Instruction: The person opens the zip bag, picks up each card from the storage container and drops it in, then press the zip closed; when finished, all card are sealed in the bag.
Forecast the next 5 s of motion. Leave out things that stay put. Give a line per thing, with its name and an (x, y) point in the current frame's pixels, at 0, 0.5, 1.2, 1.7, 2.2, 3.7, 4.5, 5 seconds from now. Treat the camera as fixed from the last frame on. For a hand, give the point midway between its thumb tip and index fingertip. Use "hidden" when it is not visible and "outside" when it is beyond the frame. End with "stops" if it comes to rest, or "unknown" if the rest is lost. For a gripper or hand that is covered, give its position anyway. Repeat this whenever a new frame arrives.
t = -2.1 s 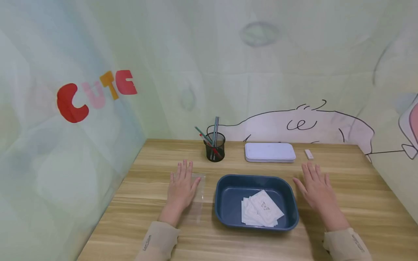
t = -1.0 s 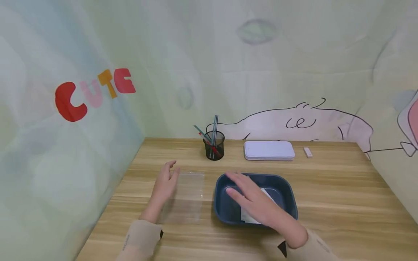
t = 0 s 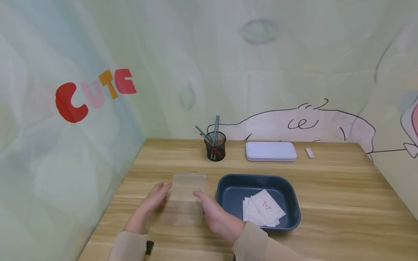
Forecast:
clear plastic zip bag: (185, 199) (180, 201) (177, 212) (180, 198) (198, 193) (232, 180) (236, 186) (231, 182)
left hand: (159, 182) (159, 183) (161, 186) (161, 175) (176, 170) (233, 189) (232, 192) (233, 201)
right hand: (190, 191) (190, 198) (179, 199) (179, 195) (208, 185) (234, 189) (240, 187) (240, 186)

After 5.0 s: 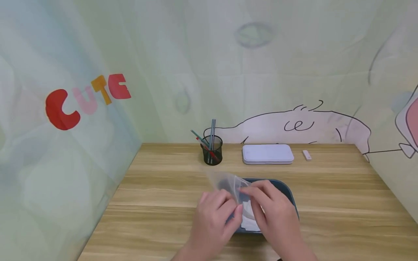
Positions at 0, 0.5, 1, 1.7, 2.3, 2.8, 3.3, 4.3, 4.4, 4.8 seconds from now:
clear plastic zip bag: (227, 188) (230, 190) (228, 205) (206, 197) (196, 193) (195, 195) (197, 196) stops
white butterfly card: (264, 211) (264, 211) (264, 211) (264, 211) (262, 211) (261, 210) (263, 201) (249, 181) (247, 183) (238, 190)
left hand: (230, 207) (235, 212) (229, 202) (205, 192) (198, 193) (199, 195) (201, 196) (204, 193) stops
right hand: (237, 191) (232, 197) (224, 211) (253, 197) (255, 202) (252, 203) (253, 187) (257, 186) (255, 188) (248, 195)

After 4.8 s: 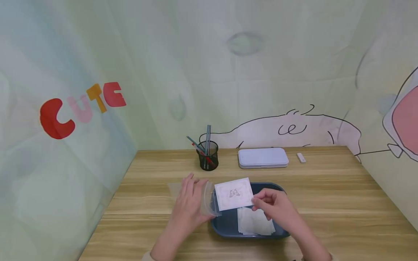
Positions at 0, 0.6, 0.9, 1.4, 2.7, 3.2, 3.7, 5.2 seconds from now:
white butterfly card: (234, 194) (224, 197) (217, 199) (212, 203) hidden hidden hidden hidden
white butterfly card: (257, 222) (257, 222) (257, 222) (257, 222) (257, 222) (252, 220) (248, 223) (251, 200)
right hand: (244, 199) (232, 202) (224, 204) (214, 207) (249, 215) (250, 217) (248, 213) (256, 182)

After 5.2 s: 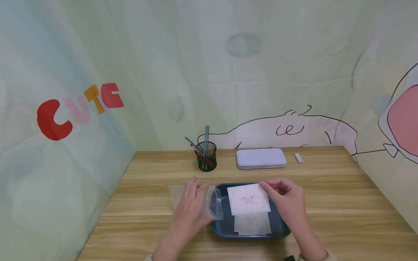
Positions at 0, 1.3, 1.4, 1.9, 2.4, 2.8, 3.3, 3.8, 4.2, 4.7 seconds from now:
white butterfly card: (249, 199) (228, 201) (227, 202) (218, 206) (214, 207) hidden hidden hidden hidden hidden
left hand: (206, 200) (210, 198) (211, 198) (212, 197) (214, 199) (215, 201) (205, 200) stops
right hand: (254, 183) (233, 185) (231, 185) (220, 191) (212, 197) (219, 199) (250, 214) (251, 218) (250, 214) (248, 204)

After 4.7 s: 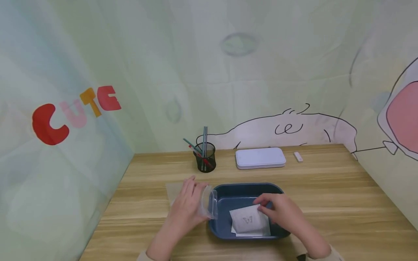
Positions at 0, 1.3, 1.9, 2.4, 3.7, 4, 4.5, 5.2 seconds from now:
clear plastic zip bag: (195, 201) (198, 199) (199, 199) (200, 199) (204, 202) (201, 201) stops
white butterfly card: (248, 219) (234, 199) (229, 200) (218, 201) (212, 207) hidden hidden hidden
white butterfly card: (253, 231) (253, 231) (253, 231) (253, 231) (253, 231) (253, 231) (251, 224) (248, 222)
left hand: (201, 200) (206, 197) (208, 197) (208, 197) (213, 201) (209, 199) stops
right hand: (248, 205) (238, 184) (231, 184) (220, 187) (210, 198) (234, 199) (246, 218) (246, 217)

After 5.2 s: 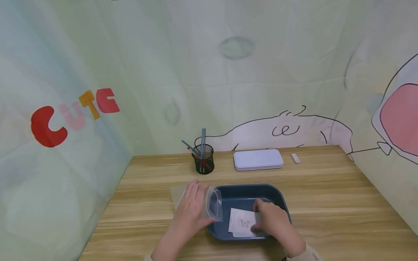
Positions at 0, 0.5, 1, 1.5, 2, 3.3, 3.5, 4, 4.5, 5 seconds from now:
white butterfly card: (246, 222) (243, 218) (246, 217) (247, 206) (245, 197) (220, 202) (218, 202) (214, 203) (211, 205) hidden
right hand: (244, 218) (246, 210) (246, 202) (248, 193) (250, 184) (224, 187) (221, 188) (214, 191) (206, 197) (226, 195)

